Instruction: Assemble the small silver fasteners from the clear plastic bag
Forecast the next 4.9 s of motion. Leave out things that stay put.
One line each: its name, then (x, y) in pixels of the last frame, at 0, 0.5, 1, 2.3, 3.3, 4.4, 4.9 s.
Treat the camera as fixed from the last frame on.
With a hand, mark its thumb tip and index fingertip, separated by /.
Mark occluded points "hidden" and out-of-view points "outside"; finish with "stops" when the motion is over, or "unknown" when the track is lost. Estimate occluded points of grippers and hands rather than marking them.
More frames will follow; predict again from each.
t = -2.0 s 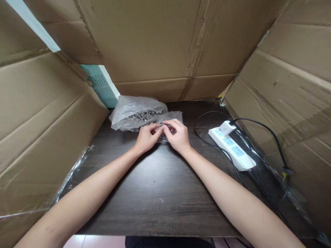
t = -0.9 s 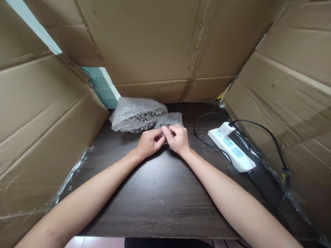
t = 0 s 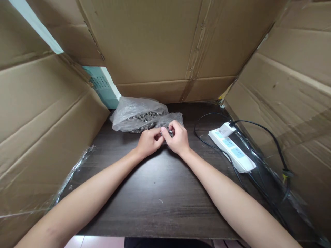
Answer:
left hand: (164, 134)/(162, 141) (163, 131)/(165, 134) (165, 136)/(161, 143) (166, 133)/(168, 127) (163, 131)/(165, 128) stops
right hand: (164, 127)/(171, 132) (163, 128)/(173, 138) (164, 127)/(173, 135) (168, 125)/(169, 133) (168, 124)/(169, 133) (167, 126)/(169, 134) (168, 129)/(168, 130)

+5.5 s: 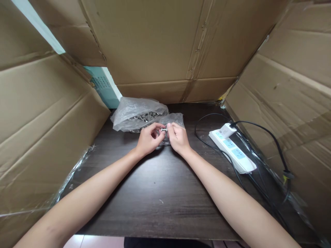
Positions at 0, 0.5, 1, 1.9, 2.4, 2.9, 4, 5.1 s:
right hand: (168, 123)/(169, 137) (167, 130)/(167, 132) (168, 124)/(169, 137) (169, 130)/(169, 136) (167, 128)/(168, 134) (167, 128)/(167, 133) (166, 129)/(167, 133) (167, 124)/(169, 136)

